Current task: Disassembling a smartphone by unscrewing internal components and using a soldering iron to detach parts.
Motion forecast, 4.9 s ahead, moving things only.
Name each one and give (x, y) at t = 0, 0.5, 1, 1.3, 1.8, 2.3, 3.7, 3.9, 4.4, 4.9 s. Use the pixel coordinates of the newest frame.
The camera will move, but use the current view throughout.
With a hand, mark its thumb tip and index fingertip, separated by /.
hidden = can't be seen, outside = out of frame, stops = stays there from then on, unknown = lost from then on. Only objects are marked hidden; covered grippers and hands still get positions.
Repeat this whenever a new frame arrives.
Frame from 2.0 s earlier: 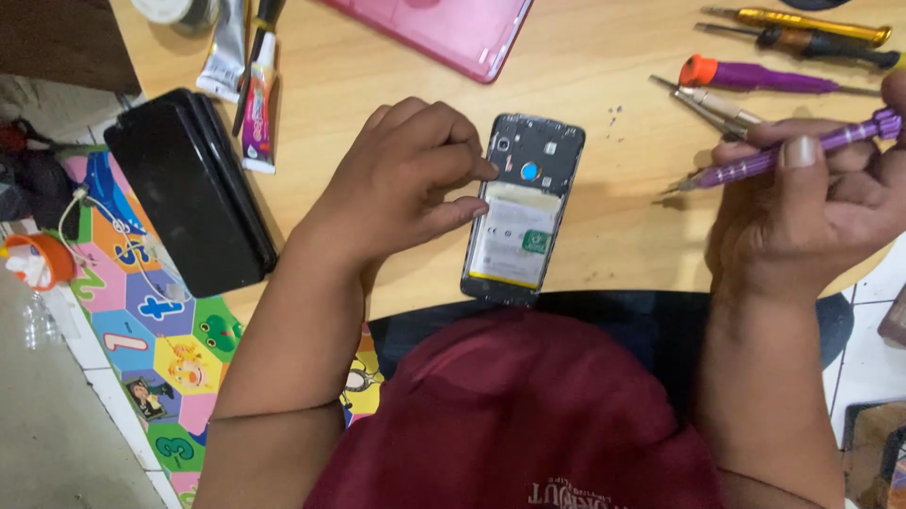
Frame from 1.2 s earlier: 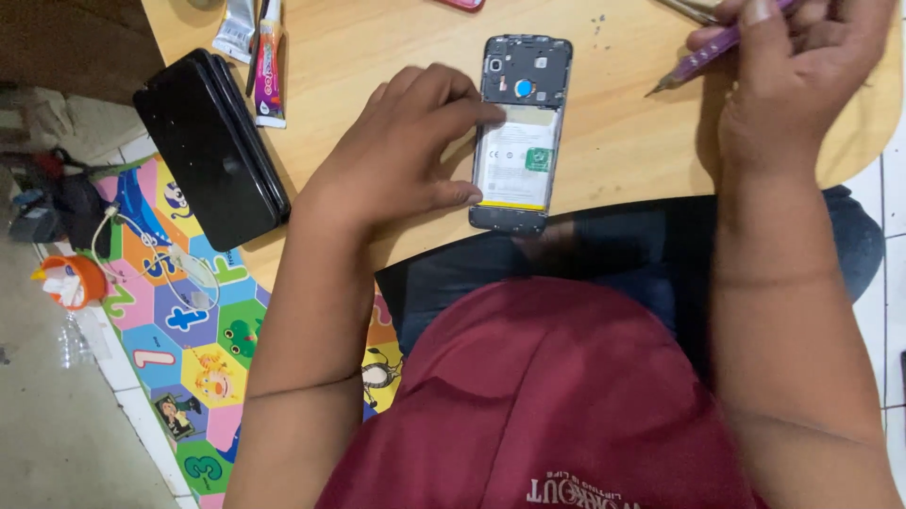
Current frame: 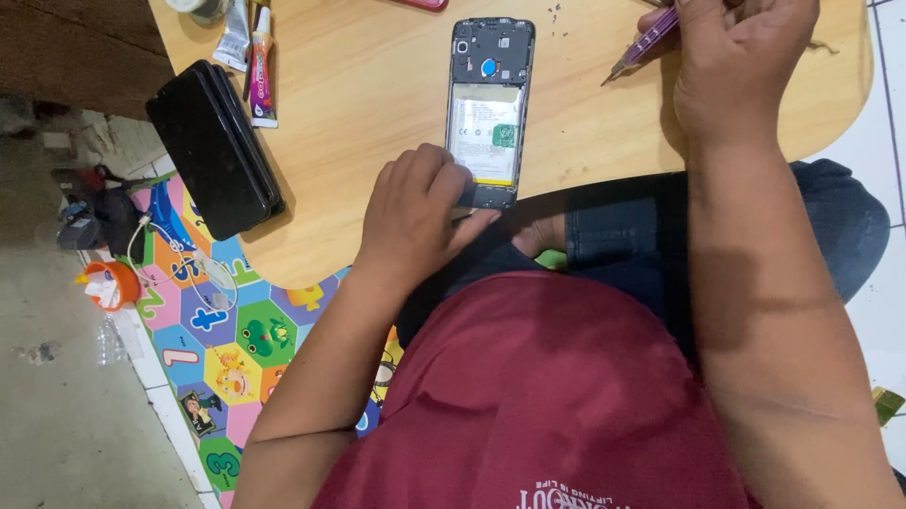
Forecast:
purple metal precision screwdriver: (662, 28) (667, 32) (692, 11) outside (700, 1) (700, 1) (696, 8) (697, 11) (687, 22) (683, 27)
small black speaker module: (484, 198) (487, 200) (481, 205) (486, 218) (441, 231) (444, 250) (439, 280) (428, 257) (396, 175) (389, 172)
left hand: (490, 210)/(463, 180) (490, 214)/(465, 183) (495, 219)/(466, 195) (470, 223)/(469, 218) (428, 239)/(439, 249) (424, 265)/(439, 271) (431, 282)/(444, 291) (420, 255)/(431, 263) (394, 194)/(393, 177) (461, 214)/(464, 185)

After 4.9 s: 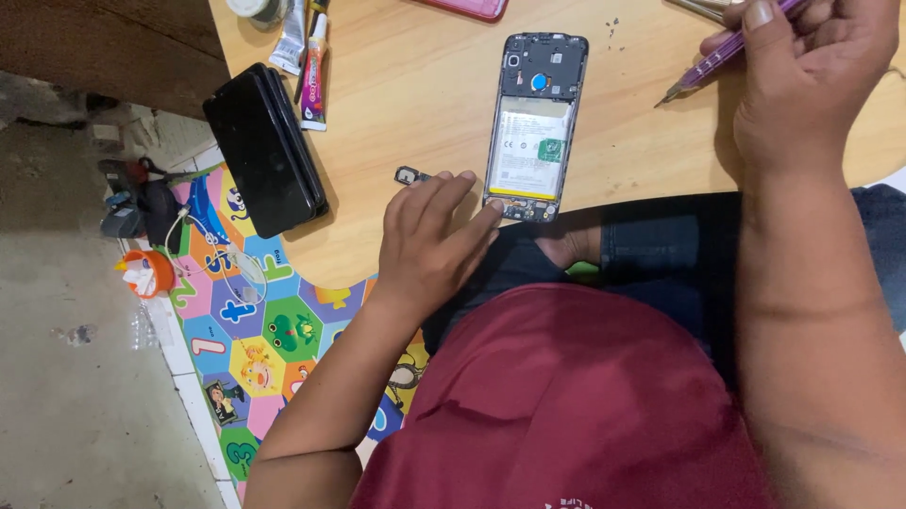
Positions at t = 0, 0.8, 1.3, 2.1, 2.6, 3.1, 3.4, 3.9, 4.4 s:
purple metal precision screwdriver: (736, 45) (728, 57) (729, 56) (733, 54) (733, 51) (727, 55) (728, 55) (726, 52) (737, 64)
left hand: (491, 227)/(496, 199) (481, 236)/(469, 233) (497, 242)/(484, 234) (495, 228)/(501, 218) (501, 223)/(507, 208) (506, 229)/(519, 209) (502, 225)/(506, 207) (503, 229)/(522, 208) (499, 229)/(483, 223)
right hand: (762, 2)/outside (755, 12)/outside (753, 19)/outside (744, 28)/outside (742, 32)/outside (738, 32)/outside (738, 36)/outside (735, 29)/outside (774, 46)/outside

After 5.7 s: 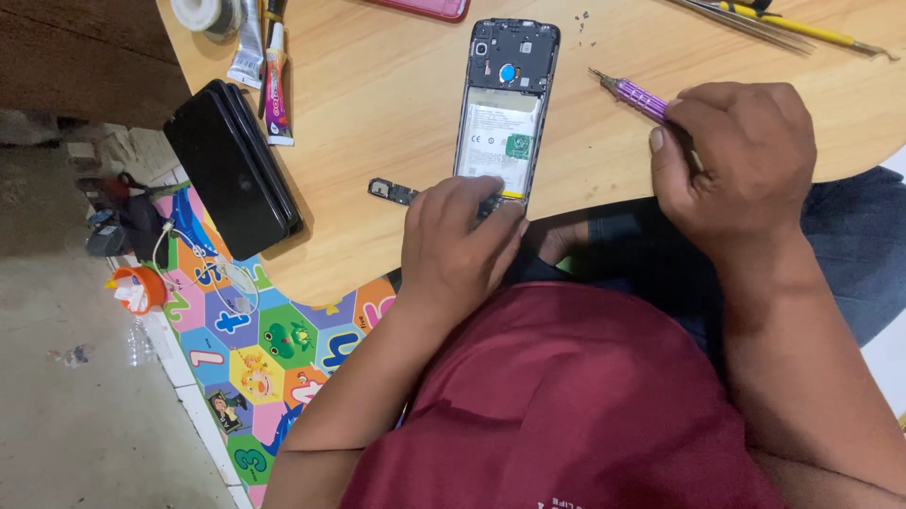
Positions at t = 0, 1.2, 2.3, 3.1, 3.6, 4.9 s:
purple metal precision screwdriver: (665, 115) (655, 110) (661, 111) (667, 109) (676, 116) (672, 96)
left hand: (522, 225)/(514, 203) (427, 213)/(417, 213) (475, 215)/(470, 199) (477, 215)/(472, 199) (479, 212)/(473, 197) (482, 209)/(466, 203)
right hand: (669, 125)/(668, 114) (669, 122)/(666, 109) (670, 125)/(674, 105) (674, 120)/(675, 101) (673, 115)/(676, 91) (679, 111)/(681, 86)

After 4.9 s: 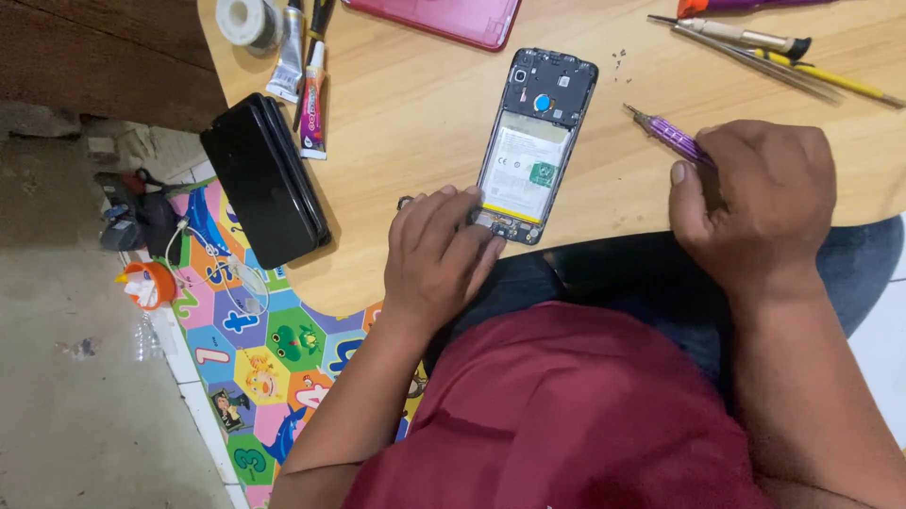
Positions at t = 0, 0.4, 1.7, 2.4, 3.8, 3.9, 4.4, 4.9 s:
blue soldering iron: hidden hidden hidden (707, 126) (679, 144) stops
left hand: (498, 236)/(484, 229) (494, 244)/(491, 228) (489, 222)/(481, 205) (496, 231)/(484, 215) stops

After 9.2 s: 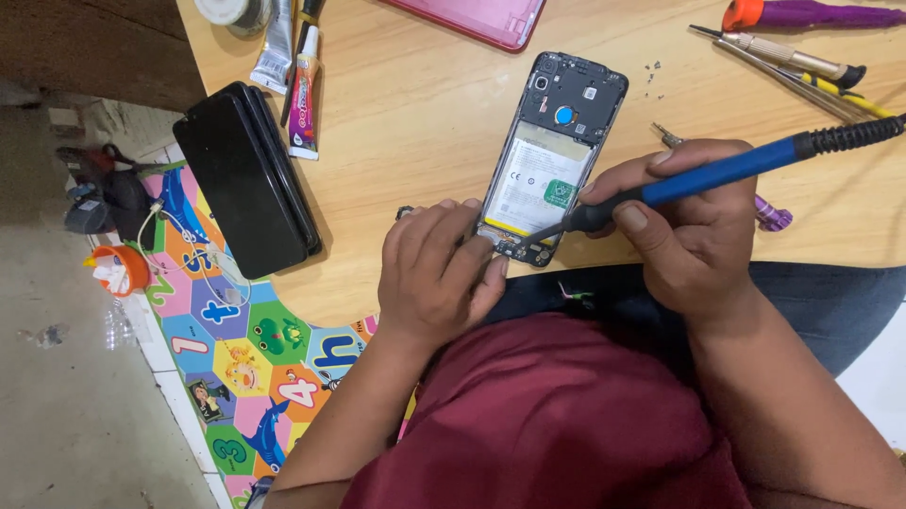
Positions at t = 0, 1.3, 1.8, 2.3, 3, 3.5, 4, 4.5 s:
blue soldering iron: (701, 180) hidden hidden outside hidden hidden hidden hidden
left hand: (502, 252)/(487, 237) (508, 237)/(497, 212) (508, 238)/(499, 217) (510, 236)/(500, 215) (512, 239)/(497, 217) (507, 232)/(495, 210) (508, 238)/(496, 218) (513, 239)/(499, 213)
right hand: (623, 207)/(669, 171) outside unknown

